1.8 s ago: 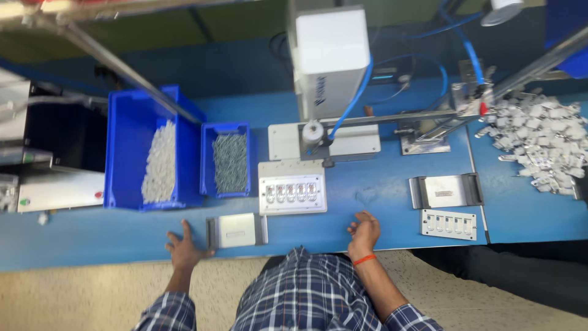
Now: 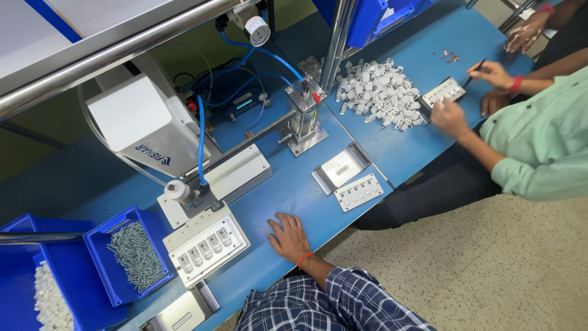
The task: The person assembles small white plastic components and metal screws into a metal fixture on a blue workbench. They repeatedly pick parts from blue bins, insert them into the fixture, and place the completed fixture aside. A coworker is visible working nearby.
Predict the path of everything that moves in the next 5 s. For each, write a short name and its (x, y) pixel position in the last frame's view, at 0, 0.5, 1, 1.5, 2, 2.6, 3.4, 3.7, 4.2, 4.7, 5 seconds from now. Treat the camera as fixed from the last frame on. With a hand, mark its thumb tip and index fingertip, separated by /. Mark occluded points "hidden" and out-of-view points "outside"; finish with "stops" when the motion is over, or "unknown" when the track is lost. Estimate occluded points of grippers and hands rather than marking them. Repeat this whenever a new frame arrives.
handful of metal screws: hidden hidden hidden hidden (156, 260) (152, 266) (151, 259) (150, 257) (148, 256) (156, 266) (166, 313)
right hand: (269, 236)/(270, 220) (267, 232)/(269, 217) (265, 232)/(266, 216) (266, 244)/(268, 225) (271, 251)/(273, 229) (271, 250)/(274, 228) unknown

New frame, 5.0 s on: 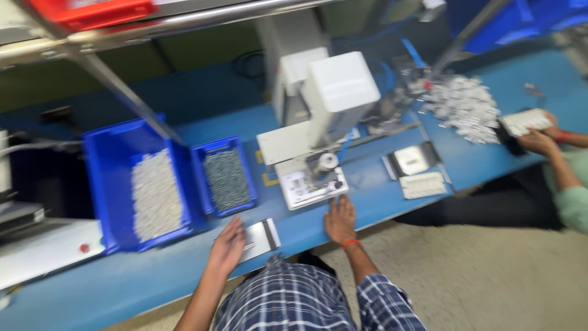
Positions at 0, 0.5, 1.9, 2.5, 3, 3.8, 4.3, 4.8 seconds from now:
handful of metal screws: (231, 242) (236, 252) hidden hidden hidden (305, 233) (281, 252) (275, 254)
left hand: (236, 228)/(239, 216) (239, 235)/(249, 233) (319, 208)/(327, 194) (339, 216)/(352, 208) unknown
right hand: (326, 214)/(335, 197) (327, 209)/(336, 193) (312, 209)/(325, 194) (312, 200)/(324, 187) unknown

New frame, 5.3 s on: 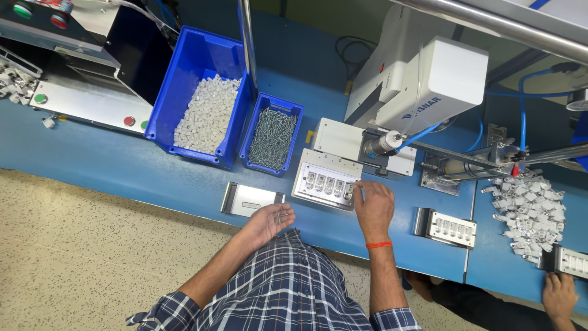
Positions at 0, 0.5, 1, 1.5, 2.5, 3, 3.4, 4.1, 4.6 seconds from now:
handful of metal screws: (277, 218) (280, 218) (288, 223) (290, 222) (279, 216) hidden hidden (271, 211) (271, 210)
left hand: (280, 206)/(289, 207) (282, 207)/(292, 205) (294, 215)/(305, 209) (296, 212)/(305, 207) (290, 217)/(299, 207) unknown
right hand: (355, 187)/(358, 185) (352, 187)/(356, 186) (303, 223)/(304, 213) (313, 214)/(315, 209) (317, 184)/(323, 179) unknown

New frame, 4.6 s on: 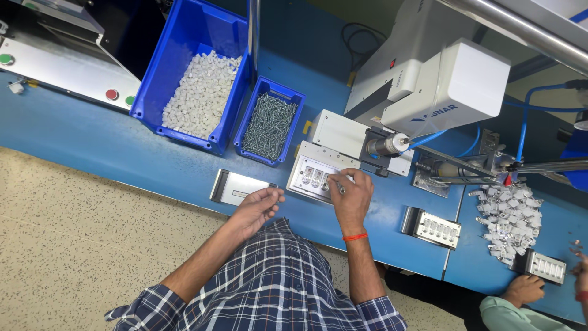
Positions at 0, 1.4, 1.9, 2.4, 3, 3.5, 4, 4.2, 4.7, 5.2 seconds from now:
handful of metal screws: (269, 202) (276, 206) (283, 204) (264, 205) (275, 201) (276, 199) (269, 197) (268, 199) (262, 200) hidden
left hand: (276, 194)/(282, 194) (290, 202)/(292, 203) (292, 199)/(298, 202) (269, 206)/(277, 190) (280, 199)/(288, 184) (282, 195)/(290, 182) (277, 191)/(285, 179) (268, 191)/(278, 182) (259, 192)/(269, 186) (230, 189)/(240, 182)
right hand: (330, 182)/(332, 177) (313, 198)/(316, 186) (305, 202)/(305, 196) (320, 176)/(322, 171) (280, 210)/(283, 205) (288, 203)/(291, 198) (314, 179)/(315, 176) (314, 172)/(316, 168) (307, 173)/(314, 160) (312, 190)/(322, 155)

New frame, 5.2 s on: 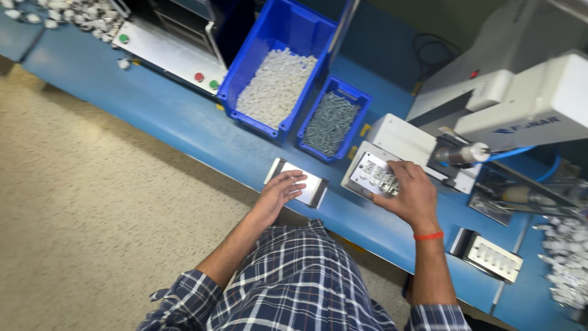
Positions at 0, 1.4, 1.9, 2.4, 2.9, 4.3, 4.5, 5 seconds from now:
five-slot metal fixture plate: (381, 179) (298, 185) stops
handful of small white plastic parts: hidden hidden (273, 106) (263, 124) (309, 215) (270, 181) stops
left hand: (291, 179)/(300, 174) (292, 123)/(290, 106) (274, 92)/(280, 92) (260, 107)/(265, 117) (312, 206)/(305, 227) (278, 171)/(282, 173) stops
right hand: (372, 196)/(390, 164) (307, 219)/(321, 206) (321, 223)/(331, 212) (330, 223)/(334, 213) (323, 224)/(319, 211) (317, 193)/(319, 190) stops

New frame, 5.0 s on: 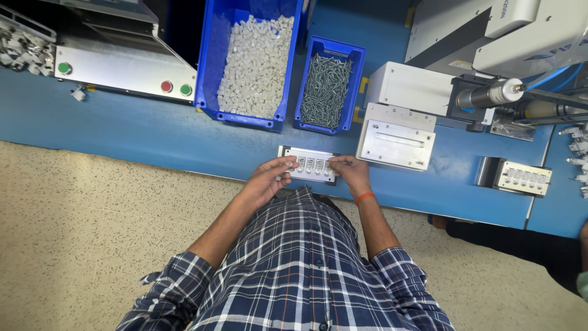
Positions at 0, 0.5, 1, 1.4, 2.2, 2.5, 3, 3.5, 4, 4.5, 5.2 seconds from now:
handful of small white plastic parts: (280, 177) (291, 175) (288, 174) (283, 174) (284, 172) (293, 173) (287, 173) (281, 175) stops
left hand: (287, 164)/(295, 159) (302, 167)/(305, 165) (291, 163)/(303, 162) (287, 162)/(296, 161) (289, 162)/(297, 160) (298, 162)/(302, 162) (291, 169)/(298, 162) (285, 167)/(292, 163) (288, 165)/(292, 160) (292, 163)/(294, 159) (279, 161)/(285, 159)
right hand: (331, 162)/(332, 159) (306, 176)/(308, 161) (327, 163)/(326, 158) (323, 162)/(325, 157) (323, 162)/(325, 157) (305, 172)/(307, 160) (320, 160)/(320, 154) (314, 159)/(316, 155) (316, 160)/(318, 156) (307, 165)/(307, 153) (308, 159)/(309, 153)

